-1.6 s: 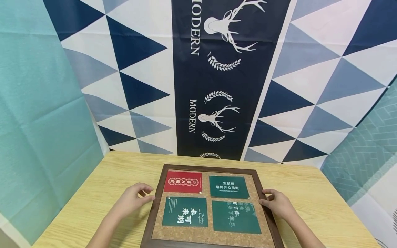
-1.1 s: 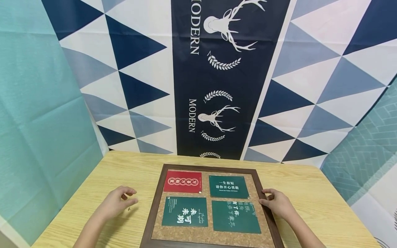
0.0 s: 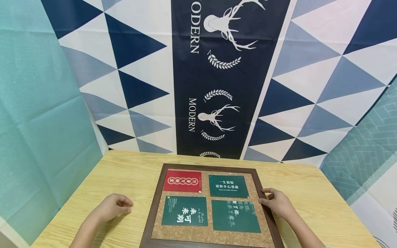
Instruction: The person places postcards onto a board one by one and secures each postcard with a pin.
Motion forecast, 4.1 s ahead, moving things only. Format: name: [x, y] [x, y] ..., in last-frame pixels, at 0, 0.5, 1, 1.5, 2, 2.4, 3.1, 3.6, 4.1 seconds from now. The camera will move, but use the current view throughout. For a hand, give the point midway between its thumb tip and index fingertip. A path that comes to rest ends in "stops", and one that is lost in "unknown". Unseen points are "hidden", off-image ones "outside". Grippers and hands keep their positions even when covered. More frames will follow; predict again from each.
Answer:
small gold thumbtack: hidden hidden hidden hidden [134, 198] [136, 198] [138, 195] [140, 192] [142, 192]
left hand: [138, 209] [138, 209] [136, 209] [136, 205] [141, 200] [142, 200] [145, 195] [146, 194] [149, 193]
right hand: [268, 195] [268, 195] [268, 195] [267, 195] [268, 195] [268, 195] [268, 191] [263, 190] [259, 190]

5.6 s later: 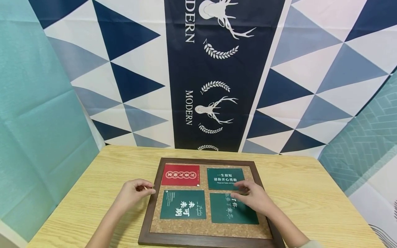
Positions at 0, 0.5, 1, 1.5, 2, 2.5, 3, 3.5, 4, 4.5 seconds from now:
small gold thumbtack: [154, 188] [160, 188] [170, 187] [186, 188] [198, 191] [204, 191] [211, 193] [214, 193] [215, 193] hidden
left hand: [160, 189] [166, 189] [178, 188] [193, 189] [205, 191] [212, 193] [219, 196] stops
right hand: [238, 190] [234, 193] [231, 196] [231, 200] stops

